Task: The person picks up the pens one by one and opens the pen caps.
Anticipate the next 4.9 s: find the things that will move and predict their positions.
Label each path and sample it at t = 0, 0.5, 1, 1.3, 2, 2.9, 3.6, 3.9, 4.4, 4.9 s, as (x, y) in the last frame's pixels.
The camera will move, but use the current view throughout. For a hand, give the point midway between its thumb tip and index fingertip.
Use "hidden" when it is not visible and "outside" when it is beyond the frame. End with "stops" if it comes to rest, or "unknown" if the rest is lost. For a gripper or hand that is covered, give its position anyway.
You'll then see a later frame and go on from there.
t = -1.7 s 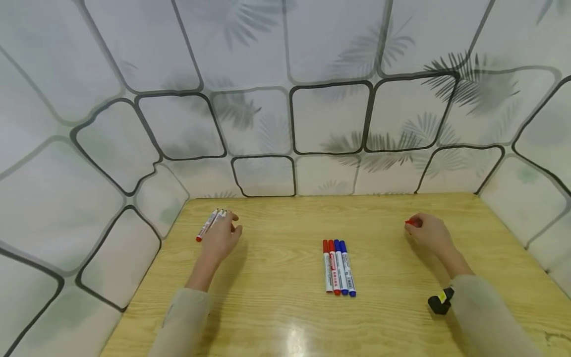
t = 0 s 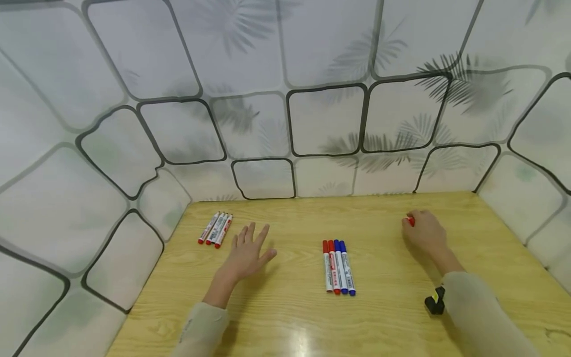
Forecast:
white marker with plain end: (327, 272) (327, 272) (327, 272) (327, 272) (325, 271) (313, 257) (325, 262) (327, 266) stops
red pen cap: (325, 246) (325, 246) (325, 246) (325, 246) (320, 248) (319, 251) (338, 262) (339, 267) stops
right hand: (404, 217) (387, 222) (371, 231) (365, 236) unknown

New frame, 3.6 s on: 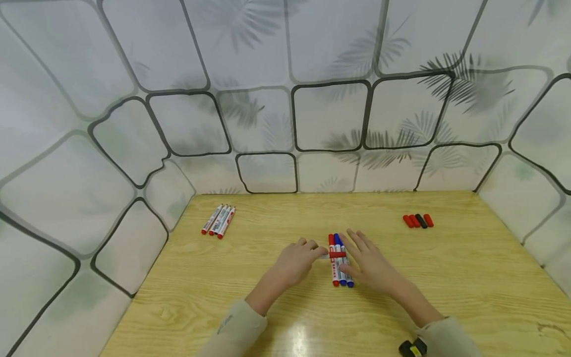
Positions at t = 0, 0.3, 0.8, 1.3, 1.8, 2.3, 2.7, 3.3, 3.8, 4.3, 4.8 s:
white marker with plain end: (325, 255) (326, 259) (328, 261) (330, 261) (331, 263) (303, 252) (278, 243) (278, 237) (273, 230) (256, 213) (243, 213)
red pen cap: (337, 255) (338, 260) (337, 262) (338, 264) (338, 263) (390, 246) (391, 251) stops
right hand: (340, 250) (336, 255) (334, 259) (337, 265) (342, 268) (393, 244) (389, 253) stops

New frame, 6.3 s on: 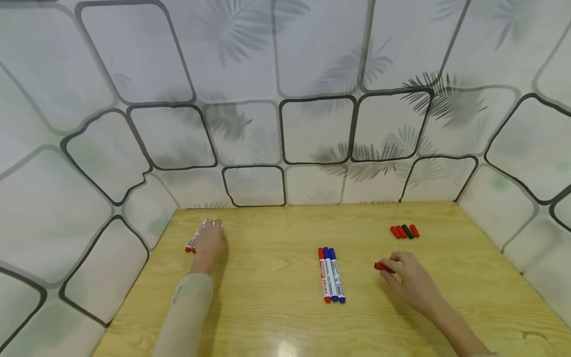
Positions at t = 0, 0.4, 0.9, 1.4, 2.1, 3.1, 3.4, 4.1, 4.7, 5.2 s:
white marker with plain end: (221, 228) (219, 232) (217, 239) stops
red pen cap: (380, 266) (382, 258) (386, 243) (388, 232) stops
left hand: (219, 231) (229, 230) (244, 232) (253, 236) (250, 236) (261, 246) (263, 247) (282, 252) (308, 268) (329, 297)
right hand: (379, 270) (380, 261) (383, 245) (388, 234) (392, 234) (364, 241) (358, 247) (352, 251) unknown

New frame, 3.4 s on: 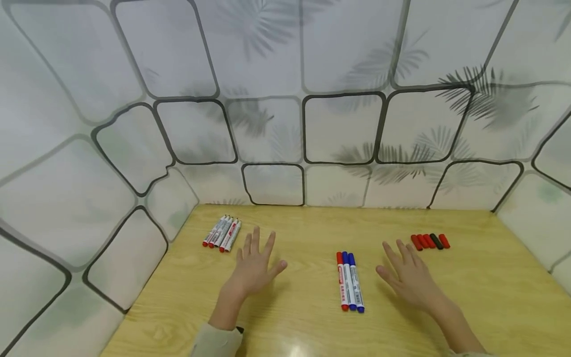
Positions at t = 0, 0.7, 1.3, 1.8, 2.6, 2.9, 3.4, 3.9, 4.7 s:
white marker with red end: (343, 287) (343, 287) (343, 287) (343, 287) (329, 278) (322, 273) (303, 261) (314, 256) (333, 274)
red pen cap: (339, 258) (339, 258) (339, 258) (339, 258) (338, 260) (336, 261) (312, 251) (332, 250) (360, 278)
left hand: (279, 247) (299, 254) (326, 273) (347, 305) (329, 316) (310, 298) (294, 277) (297, 272) (312, 274)

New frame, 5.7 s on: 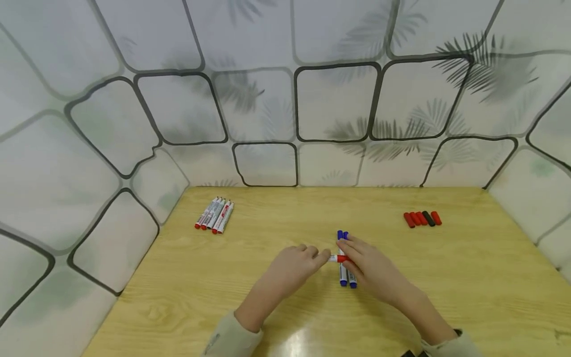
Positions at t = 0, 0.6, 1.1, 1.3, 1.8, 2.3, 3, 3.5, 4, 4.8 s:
white marker with red end: (333, 258) (337, 260) (335, 261) (336, 262) (336, 260) (336, 265) (297, 239) (270, 221) (272, 228) (245, 203)
red pen cap: (343, 259) (347, 260) (343, 261) (342, 263) (341, 261) (344, 266) (367, 249) (383, 236) stops
right hand: (339, 253) (344, 260) (342, 263) (340, 263) (341, 261) (343, 269) unknown

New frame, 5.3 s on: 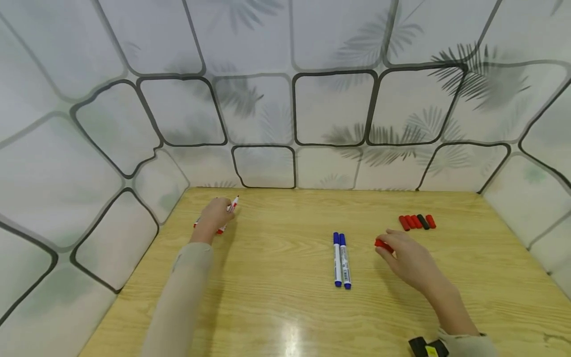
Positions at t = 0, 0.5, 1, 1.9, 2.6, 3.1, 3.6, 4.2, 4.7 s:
white marker with red end: (232, 206) (233, 211) (233, 210) (225, 218) stops
red pen cap: (381, 244) (382, 244) (384, 245) (402, 226) (399, 217) (397, 218) (396, 215) (398, 215) (394, 221)
left hand: (232, 213) (231, 211) (232, 210) (245, 221) (266, 240) (264, 247) (264, 251) (268, 252) (306, 261)
right hand: (376, 245) (377, 246) (378, 246) (396, 227) (395, 222) (394, 221) (394, 216) (396, 212) (385, 220)

